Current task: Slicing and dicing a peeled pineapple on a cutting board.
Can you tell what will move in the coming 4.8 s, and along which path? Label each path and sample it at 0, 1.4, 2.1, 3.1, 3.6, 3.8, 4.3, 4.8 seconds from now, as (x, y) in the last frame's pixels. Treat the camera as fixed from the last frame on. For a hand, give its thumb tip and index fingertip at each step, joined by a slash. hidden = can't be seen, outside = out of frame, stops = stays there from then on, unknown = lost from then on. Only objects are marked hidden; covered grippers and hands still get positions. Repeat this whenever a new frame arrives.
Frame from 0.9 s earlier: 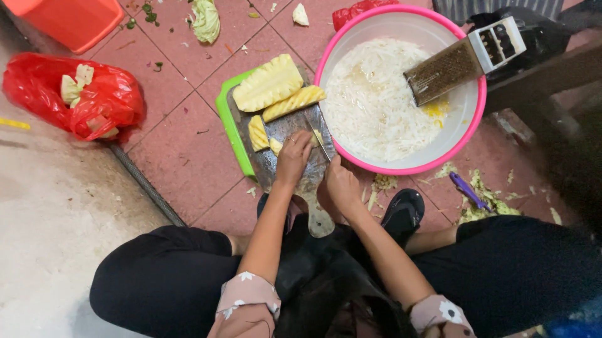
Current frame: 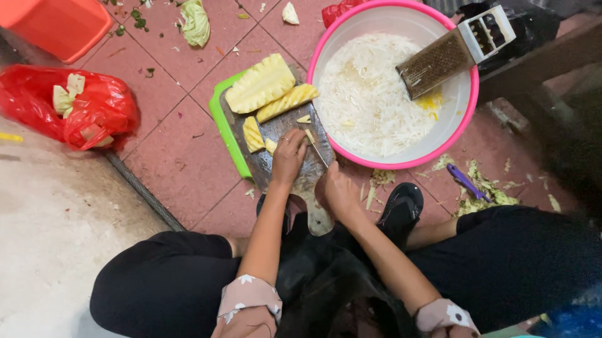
kitchen knife: (319, 152) (329, 145) (325, 158) (323, 164) (314, 155) (314, 153) (312, 157) (317, 163)
left hand: (305, 144)/(306, 135) (305, 122)/(304, 119) (306, 148)/(307, 136) (302, 148)/(300, 139) stops
right hand: (333, 176)/(333, 176) (337, 173)/(342, 176) (340, 183)/(342, 185) (338, 191)/(341, 192) (330, 182)/(329, 181) (332, 183)/(331, 181) (328, 178)/(326, 178) (334, 189)/(336, 189)

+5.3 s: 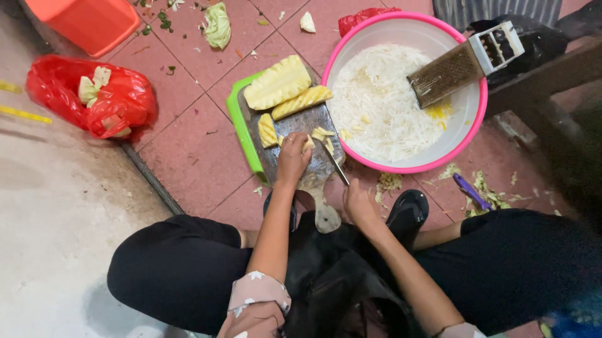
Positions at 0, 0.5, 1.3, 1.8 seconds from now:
kitchen knife: (336, 164) (319, 154) (318, 156) (323, 162)
right hand: (347, 190)/(352, 190) (332, 183)/(335, 179) (331, 181)/(335, 181) (339, 187)/(344, 187)

